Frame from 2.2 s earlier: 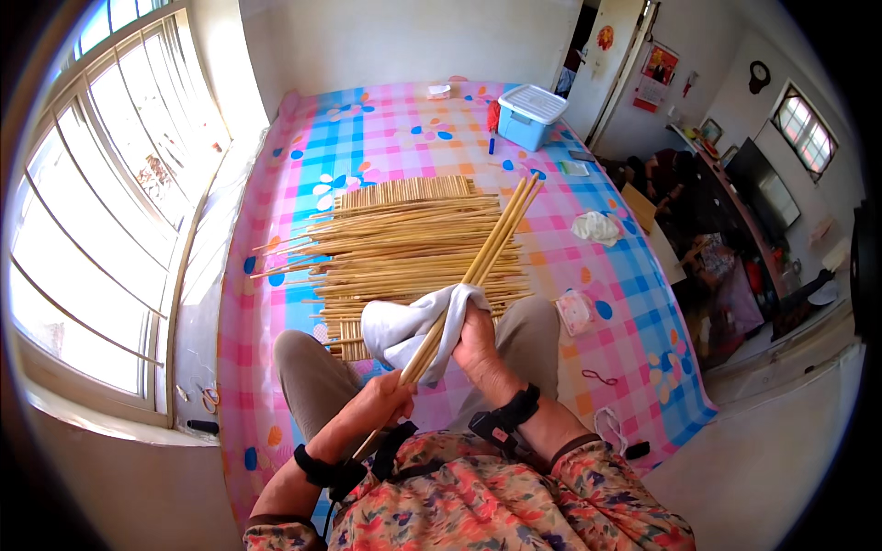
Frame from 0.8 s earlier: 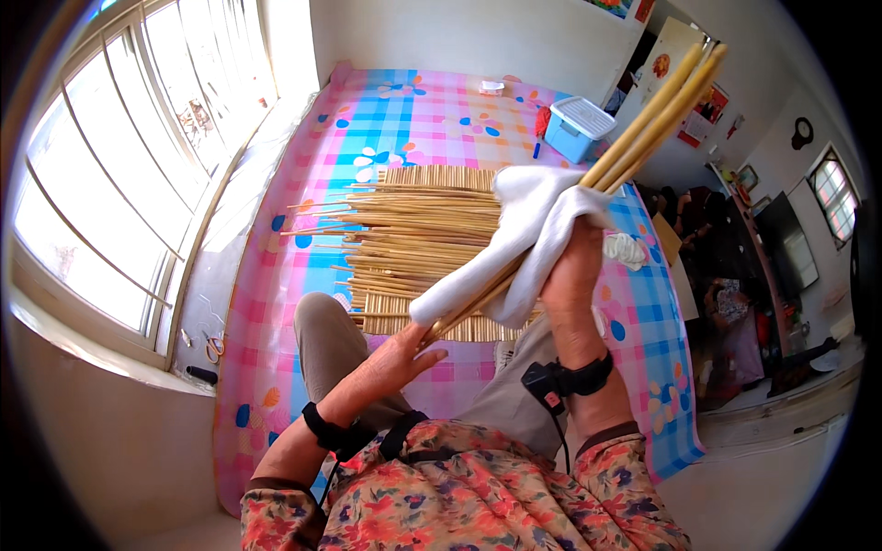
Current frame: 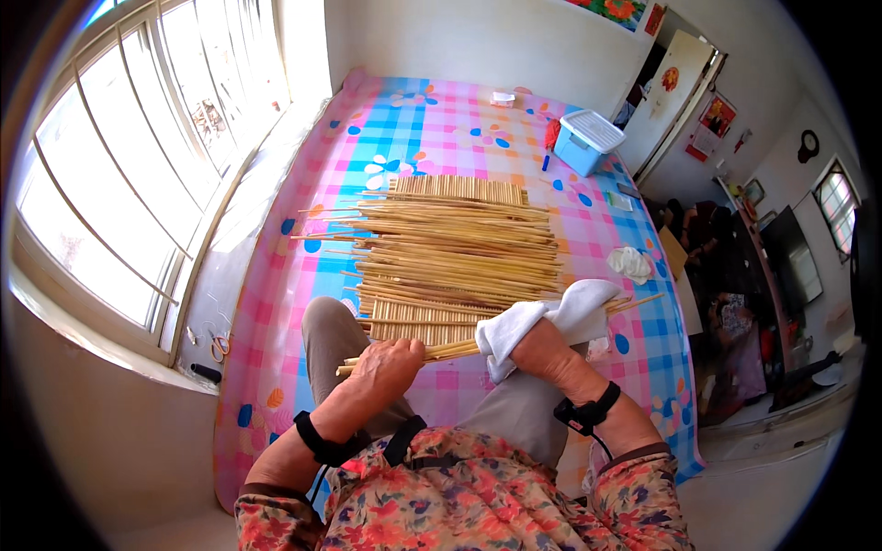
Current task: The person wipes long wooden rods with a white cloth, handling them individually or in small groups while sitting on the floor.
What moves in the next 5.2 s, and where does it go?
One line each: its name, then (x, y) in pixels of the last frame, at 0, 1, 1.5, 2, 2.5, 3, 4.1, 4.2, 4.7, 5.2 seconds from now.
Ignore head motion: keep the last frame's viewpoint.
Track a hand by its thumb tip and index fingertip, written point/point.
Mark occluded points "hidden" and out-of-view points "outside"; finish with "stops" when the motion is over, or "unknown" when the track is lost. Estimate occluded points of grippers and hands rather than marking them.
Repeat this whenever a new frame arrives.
white wiping cloth: (544, 320) (615, 303) (480, 311) (499, 311) (559, 316) (547, 314) (509, 337) (493, 334) (467, 320) (472, 323)
bunch of three long wooden rods: (489, 343) (302, 230) (573, 237) (526, 301) (462, 350) (351, 202) (360, 220) (358, 215) (365, 219) (379, 212)
single long wooden rod: (434, 324) (434, 324) (434, 324) (434, 324) (434, 324) (434, 324) (434, 324) (448, 310) (444, 300) (462, 301)
left hand: (415, 363)/(413, 350) (278, 343)/(277, 350) (483, 347)/(482, 345) (447, 377)/(436, 378) (365, 403)/(351, 398) (324, 321)/(319, 322) (324, 322)/(319, 319) (324, 323)/(319, 320) (329, 321)/(323, 320) (338, 317)/(333, 316)
right hand: (503, 341)/(500, 334) (649, 269)/(644, 262) (500, 315)/(491, 299) (549, 274)/(536, 273) (616, 286)/(604, 282) (586, 280)/(572, 279) (500, 323)/(497, 321) (476, 339)/(480, 335) (463, 328)/(466, 328) (465, 326)/(466, 324)

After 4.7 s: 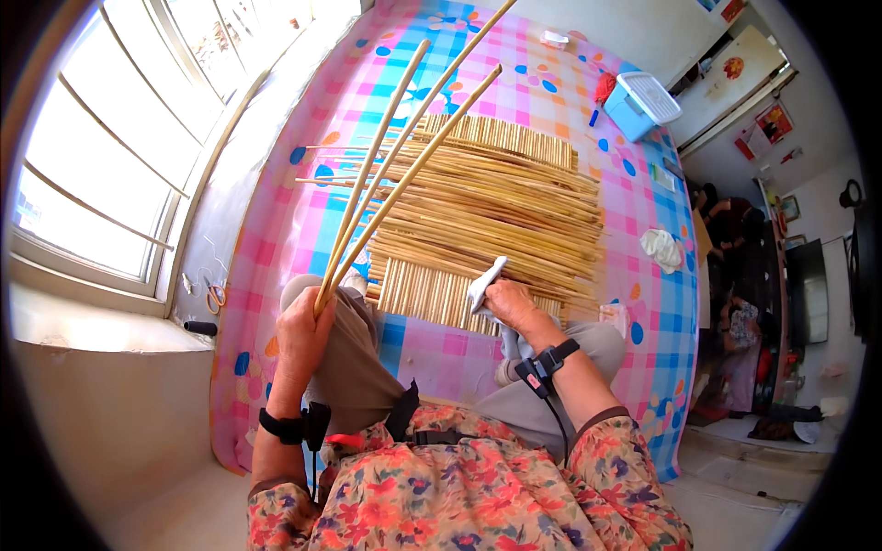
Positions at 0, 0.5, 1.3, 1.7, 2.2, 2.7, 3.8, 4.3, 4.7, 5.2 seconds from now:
white wiping cloth: (489, 292) (495, 302) (690, 354) (606, 345) (609, 340) (603, 335) (604, 334) stops
bunch of three long wooden rods: (383, 172) (403, 164) (491, 220) (537, 221) (502, 195) (526, 199) (510, 139) (509, 141) (503, 166) (499, 154)
single long wooden rod: (469, 275) (487, 281) (484, 299) (484, 299) hidden hidden hidden hidden hidden hidden
left hand: (331, 299)/(325, 296) (342, 294)/(336, 290) (414, 305)/(407, 308) (469, 287)/(462, 291) (451, 269)/(443, 273) (457, 271)/(451, 272) (432, 142)/(438, 141) (437, 139)/(444, 138) (430, 148)/(436, 150) (419, 137)/(427, 135)
right hand: (483, 301)/(486, 300) (488, 306)/(489, 301) (750, 367)/(744, 346) (608, 346)/(613, 337) (593, 343)/(599, 338) (591, 335)/(598, 329) (592, 337)/(596, 331) (591, 337)/(601, 324) (589, 330)/(603, 314) (588, 337)/(601, 318)

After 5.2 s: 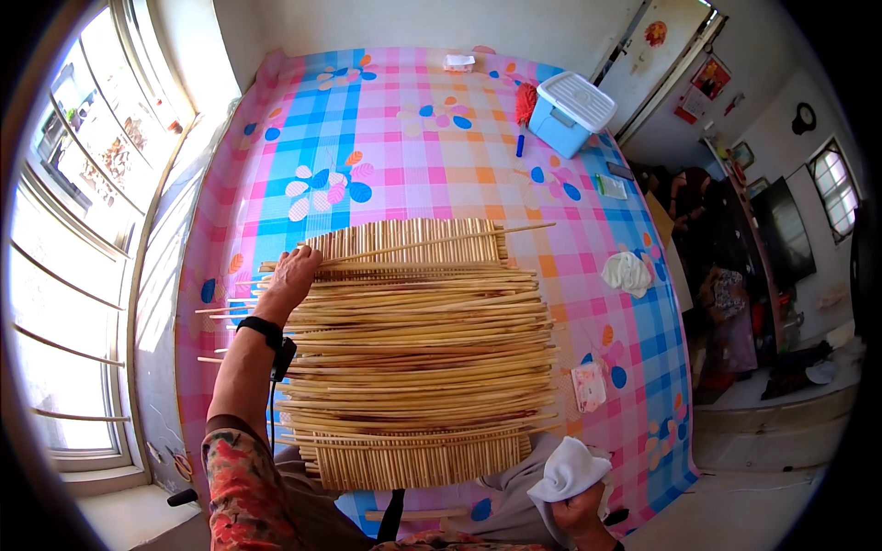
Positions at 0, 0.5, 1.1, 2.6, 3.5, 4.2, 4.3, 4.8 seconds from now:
white wiping cloth: (568, 471) (566, 472) (566, 474) (566, 461) (572, 463) (579, 462) (584, 463) (593, 458)
bunch of three long wooden rods: (407, 258) (400, 257) (399, 260) (219, 419) (270, 443) (271, 413) stops
left hand: (307, 269)/(315, 264) (340, 271)/(345, 258) (339, 266)/(346, 261) (252, 498)/(252, 501) (275, 490)/(262, 483) (312, 490)/(308, 479) (323, 505)/(321, 495) (252, 494)/(241, 487)
right hand: (547, 486)/(559, 462) (544, 488)/(559, 461) (545, 488)/(557, 467) (560, 456)/(564, 440) (562, 465)/(573, 450) (572, 463)/(580, 447) (578, 463)/(584, 446) (591, 455)/(598, 440)

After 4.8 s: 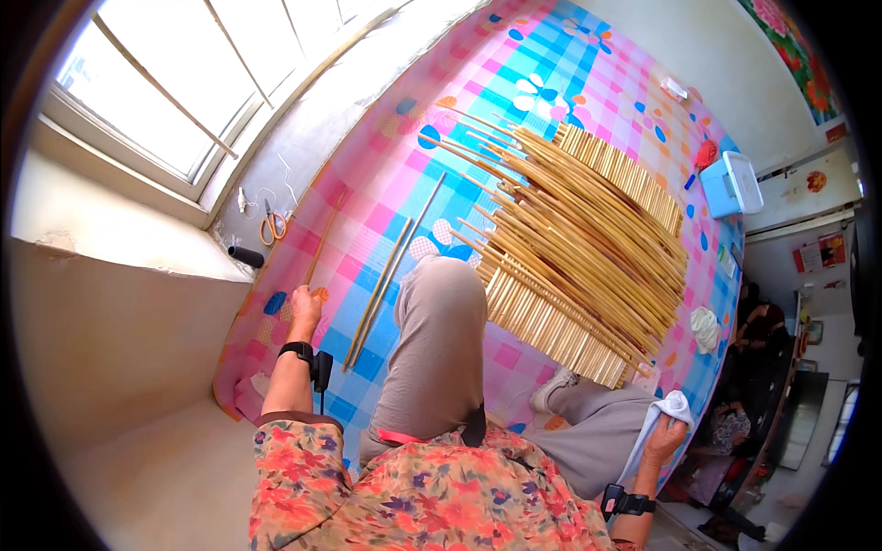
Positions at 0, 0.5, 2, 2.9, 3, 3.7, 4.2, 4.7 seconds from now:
white wiping cloth: (667, 410) (676, 410) (670, 408) (674, 413) (674, 412) (670, 408) (663, 407) (619, 387)
pair of long wooden rods: hidden hidden (569, 308) (568, 310) (568, 310) (593, 311) (713, 349) (682, 357)
left hand: (317, 298)/(308, 287) (314, 295)/(305, 281) (532, 293)/(547, 282) (539, 298)/(539, 296) (539, 298)/(539, 296) (559, 301)/(566, 299) (630, 369)/(623, 359) (571, 407)/(564, 406)
right hand: (668, 407)/(678, 397) (675, 407)/(683, 398) (661, 406)/(671, 402) (665, 409)/(671, 409) (664, 409)/(670, 408) (663, 405)/(668, 406) (671, 404)/(668, 395) (637, 384)/(624, 367)

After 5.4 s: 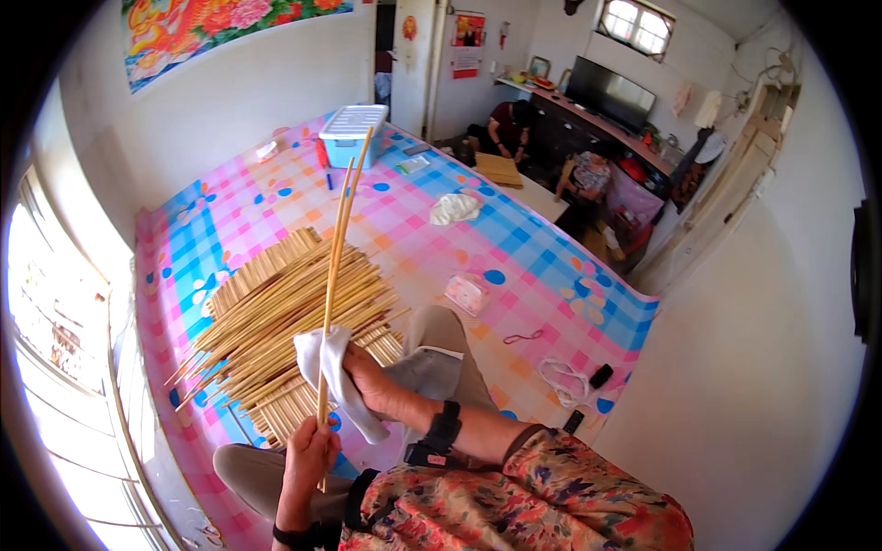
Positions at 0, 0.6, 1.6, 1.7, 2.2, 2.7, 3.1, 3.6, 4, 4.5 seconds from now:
white wiping cloth: (331, 369) (341, 366) (370, 316) (339, 353) (319, 373) (429, 289) (367, 323) (318, 385) (339, 377) (430, 317)
pair of long wooden rods: (333, 296) (370, 305) (271, 272) (325, 258) (353, 282) (328, 413) (284, 295) (342, 294) (369, 305) (361, 407)
left hand: (324, 425)/(335, 428) (341, 436)/(339, 444) (280, 434)/(289, 438) (306, 411)/(315, 417) (328, 423)/(332, 430) (282, 517)/(281, 520) (277, 449)/(275, 439) (338, 432)/(345, 439) (342, 443)/(348, 453) (289, 516)/(287, 514)
right hand: (332, 349)/(319, 343) (365, 317)/(354, 324) (393, 281)/(367, 282) (350, 328)/(328, 334) (332, 334)/(323, 345) (478, 237)/(462, 237) (383, 282)/(359, 286) (325, 356)/(314, 359) (355, 328)/(345, 335) (472, 257)/(464, 262)

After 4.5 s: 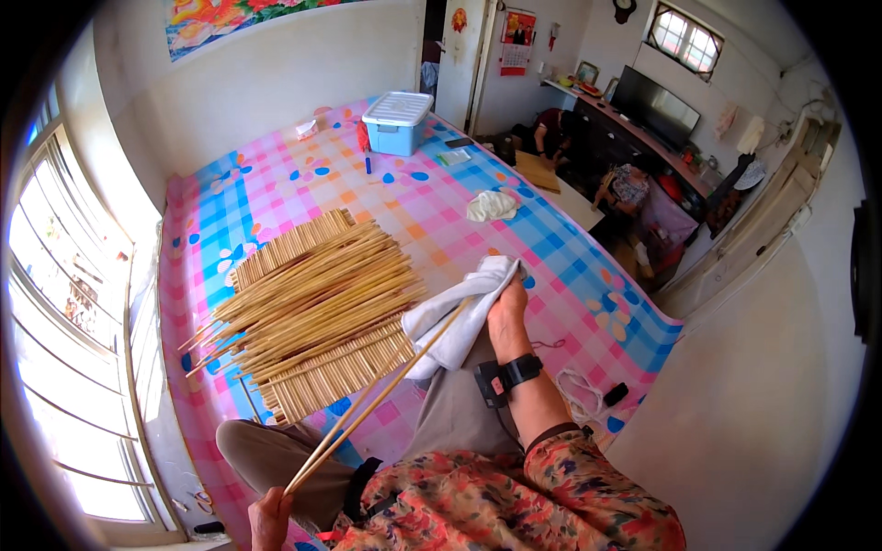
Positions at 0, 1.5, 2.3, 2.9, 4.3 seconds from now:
white wiping cloth: (458, 314) (472, 308) (457, 308) (432, 311) (299, 383)
pair of long wooden rods: (375, 397) (345, 405) (192, 375) (203, 331) (270, 268)
left hand: (286, 495)/(284, 493) (291, 494)/(285, 497) (241, 436)/(249, 436) (258, 423)/(257, 411) (371, 433)/(366, 416)
right hand: (507, 258)/(498, 263) (522, 256)/(504, 258) (486, 267)/(478, 264) (455, 280)/(449, 278) (304, 357)/(293, 343)

